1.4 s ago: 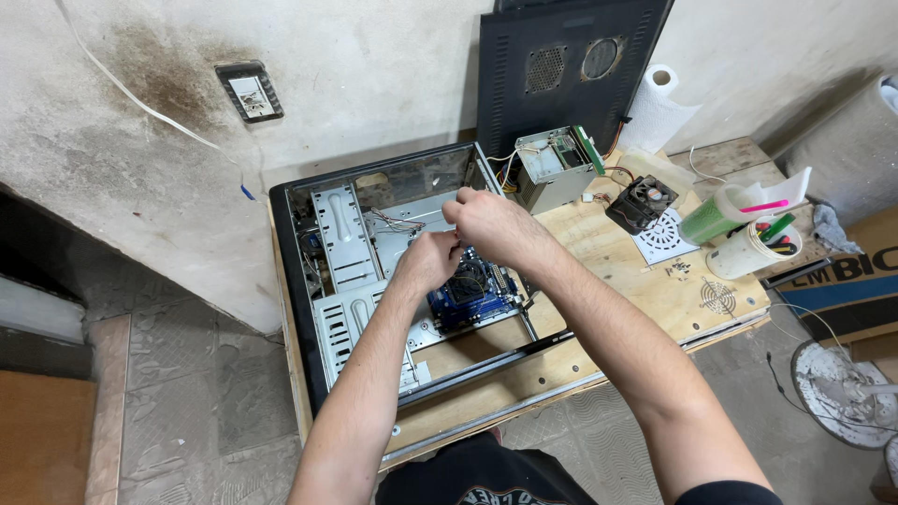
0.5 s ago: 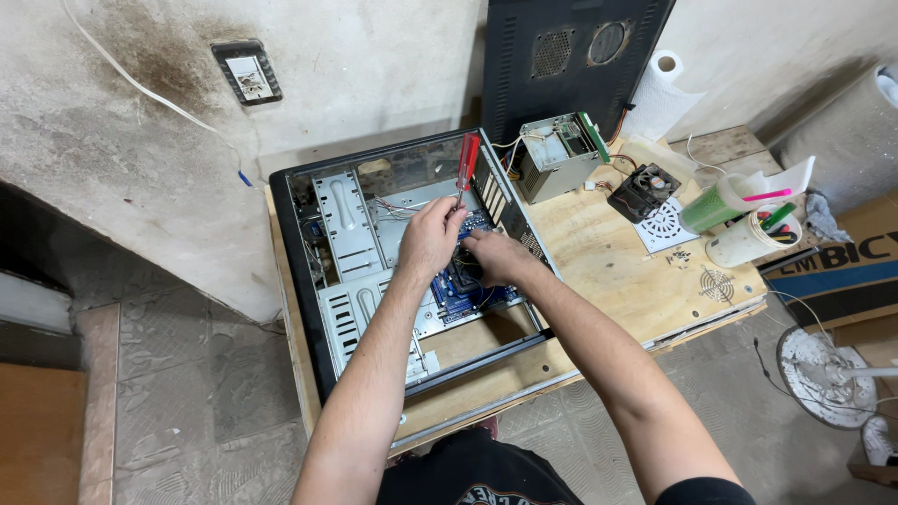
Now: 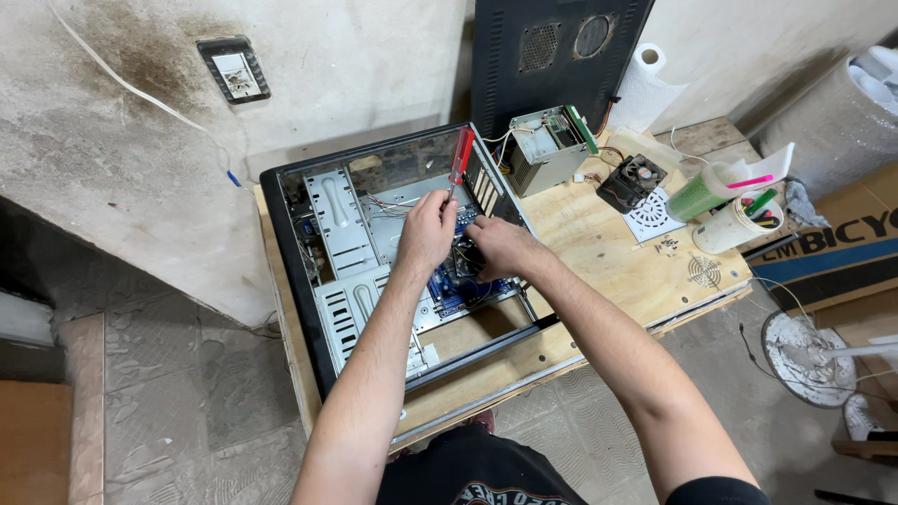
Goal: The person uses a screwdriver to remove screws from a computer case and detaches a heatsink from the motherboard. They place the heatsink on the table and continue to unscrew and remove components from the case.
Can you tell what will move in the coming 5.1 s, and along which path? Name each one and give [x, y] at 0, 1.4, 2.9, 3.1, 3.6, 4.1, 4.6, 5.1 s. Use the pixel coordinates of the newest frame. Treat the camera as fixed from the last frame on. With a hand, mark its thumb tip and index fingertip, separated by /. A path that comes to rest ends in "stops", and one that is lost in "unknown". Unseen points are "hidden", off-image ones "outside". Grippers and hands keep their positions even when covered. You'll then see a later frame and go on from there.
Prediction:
red-handled screwdriver: [456, 177] [465, 196] [466, 199] [465, 209] [468, 205] [472, 201] [465, 192] [528, 187]
small black CPU fan: [470, 261] [468, 264] [468, 264] [468, 264] [458, 269] [462, 270] [469, 259] [589, 206]
left hand: [456, 202]/[457, 199] [452, 220]/[455, 219] [453, 224]/[456, 223] [452, 230]/[455, 229] [453, 230]/[454, 227] [458, 227]/[462, 226] [454, 214]/[457, 211] [516, 207]/[514, 203]
right hand: [483, 282]/[474, 241] [456, 304]/[463, 312] [457, 307]/[466, 313] [458, 307]/[466, 313] [451, 281]/[455, 277] [466, 290]/[459, 245] [477, 280]/[468, 239] [589, 234]/[584, 192]

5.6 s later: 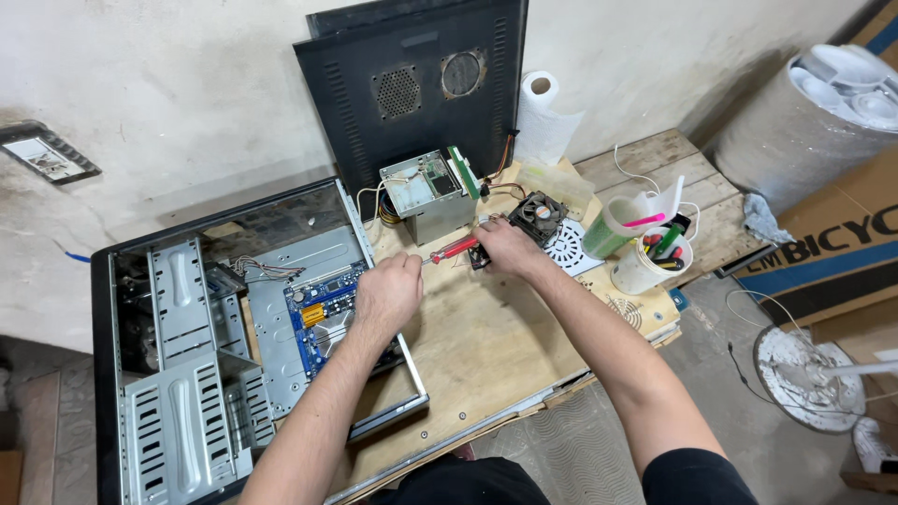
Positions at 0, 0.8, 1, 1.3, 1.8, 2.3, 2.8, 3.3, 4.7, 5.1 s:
red-handled screwdriver: [436, 257] [435, 257] [436, 256] [436, 256] [413, 256] [376, 255] [362, 260] [296, 243] [322, 237] [323, 238]
left hand: [416, 273]/[413, 271] [415, 270]/[411, 270] [415, 270]/[411, 269] [419, 269]/[413, 267] [343, 266]/[323, 239] [241, 357]/[255, 351] [225, 361]/[239, 361] [223, 305]/[210, 265] [352, 280]/[319, 239] [352, 281]/[319, 238]
right hand: [487, 271]/[477, 241] [480, 268]/[467, 241] [483, 268]/[474, 247] [471, 255]/[474, 246] [414, 271]/[431, 270] [365, 276]/[375, 262] [352, 278]/[359, 272] [292, 259]/[320, 253] [301, 232]/[317, 223] [301, 232]/[317, 224]

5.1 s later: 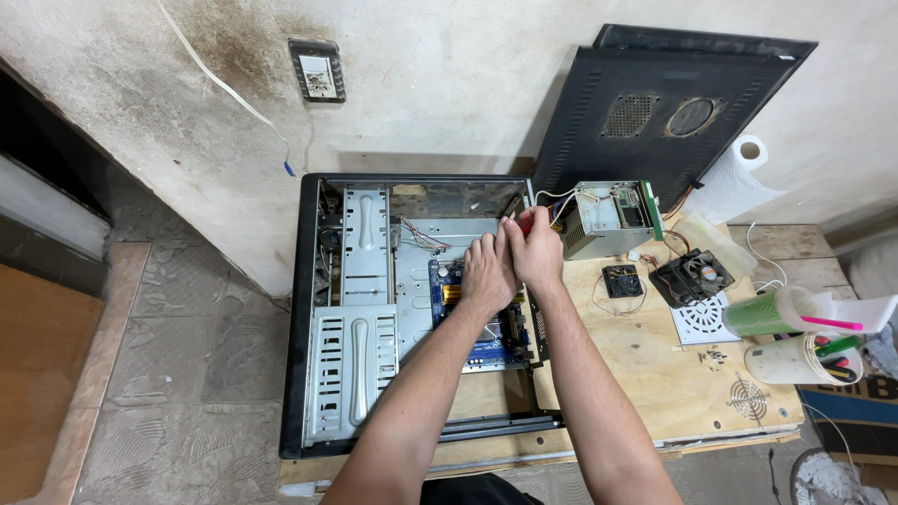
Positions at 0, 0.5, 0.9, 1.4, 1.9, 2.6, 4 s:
red-handled screwdriver: [515, 229] [516, 228] [515, 228] [520, 230] [536, 219] [542, 221] [514, 268]
left hand: [519, 275]/[503, 226] [516, 272]/[502, 225] [518, 274]/[502, 225] [509, 266]/[498, 221] [441, 259]/[442, 261] [443, 266]/[451, 263] [514, 269]/[515, 262]
right hand: [508, 219]/[521, 215] [507, 219]/[520, 216] [507, 220]/[521, 218] [515, 217]/[527, 211] [558, 204]/[569, 206] [556, 205]/[565, 206] [517, 287]/[534, 296]

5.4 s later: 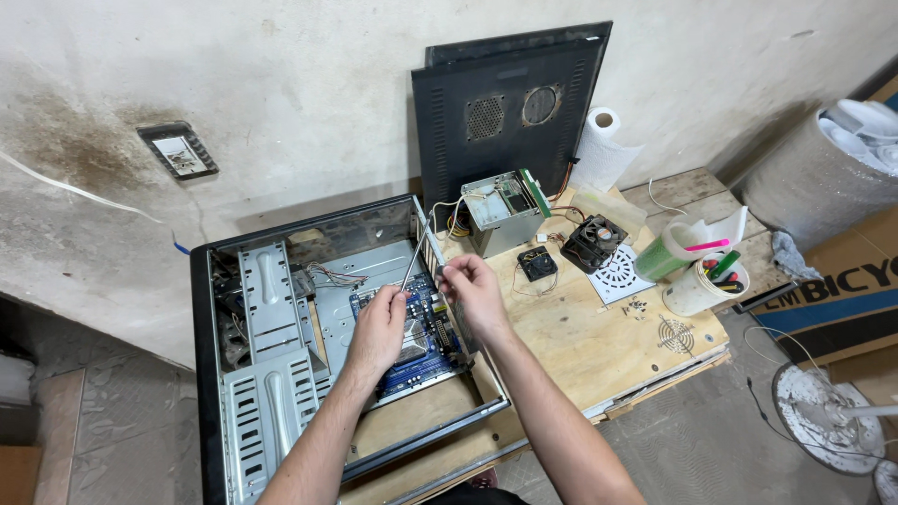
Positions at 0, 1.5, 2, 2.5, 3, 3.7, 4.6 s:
red-handled screwdriver: [401, 288] [404, 295] [387, 281] [405, 281] [337, 248] [265, 295] [265, 299]
left hand: [399, 294]/[408, 297] [402, 298]/[408, 303] [388, 280]/[393, 274] [395, 280]/[379, 279] [335, 273]/[335, 262] [260, 310]/[258, 306] [400, 364]/[393, 328]
right hand: [452, 267]/[451, 268] [470, 276]/[467, 280] [424, 286]/[425, 276] [420, 295]/[415, 279] [409, 276]/[409, 264] [407, 289]/[408, 284] [411, 333]/[409, 322]

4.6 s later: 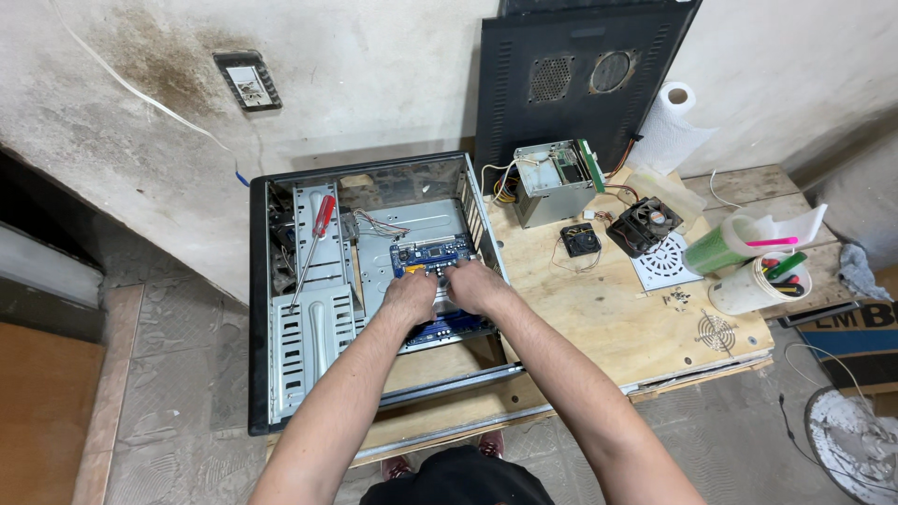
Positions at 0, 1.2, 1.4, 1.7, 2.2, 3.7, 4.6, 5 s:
metal heatsink retaining clip: hidden hidden hidden hidden hidden [444, 279] [424, 249] [442, 231]
left hand: [433, 319]/[431, 284] [433, 317]/[431, 283] [433, 316]/[431, 284] [433, 317]/[430, 284] [418, 302]/[419, 285] [421, 287]/[431, 286] [412, 250]/[419, 239] [441, 239]/[425, 215]
right hand: [448, 291]/[447, 281] [447, 277]/[450, 270] [447, 274]/[450, 267] [449, 281]/[454, 285] [457, 280]/[459, 285] [466, 278]/[469, 280] [447, 264]/[447, 261] [450, 242]/[451, 235]

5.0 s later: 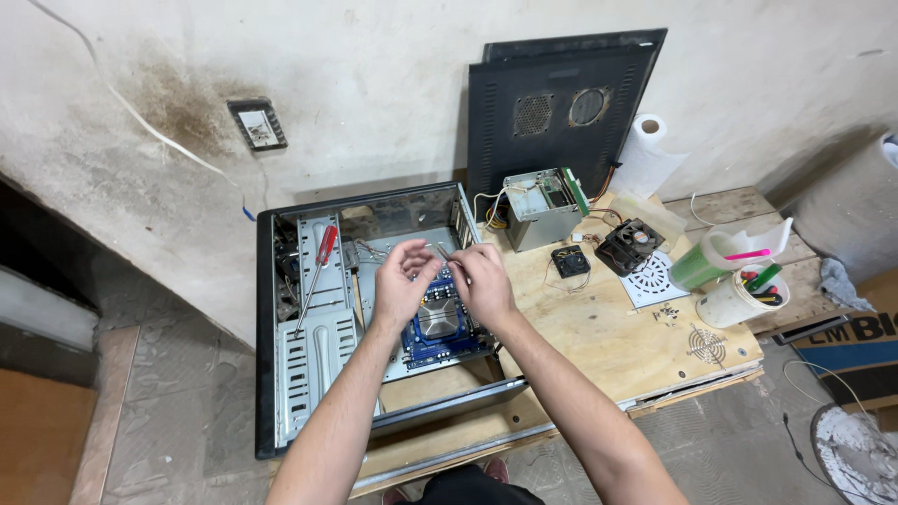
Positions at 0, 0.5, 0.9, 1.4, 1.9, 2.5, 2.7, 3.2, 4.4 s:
silver aluminium heatsink: [438, 318] [438, 318] [438, 318] [438, 318] [438, 318] [438, 318] [438, 318] [431, 322] [431, 253]
metal heatsink retaining clip: [441, 254] [537, 255] [528, 252] [518, 258] stops
left hand: [439, 261]/[424, 240] [463, 288]/[463, 286] [457, 288]/[459, 287] [454, 288]/[456, 286] [455, 288]/[456, 285] [449, 277]/[449, 277] [415, 260]/[422, 258] [394, 253]/[403, 251] [434, 274]/[416, 247]
right hand: [448, 264]/[448, 257] [548, 248]/[549, 248] [538, 255]/[538, 256] [525, 262]/[530, 260] [531, 258]/[533, 255] [504, 238]/[499, 233] [442, 259]/[439, 252] [437, 342]/[420, 307] [423, 258]/[441, 234]

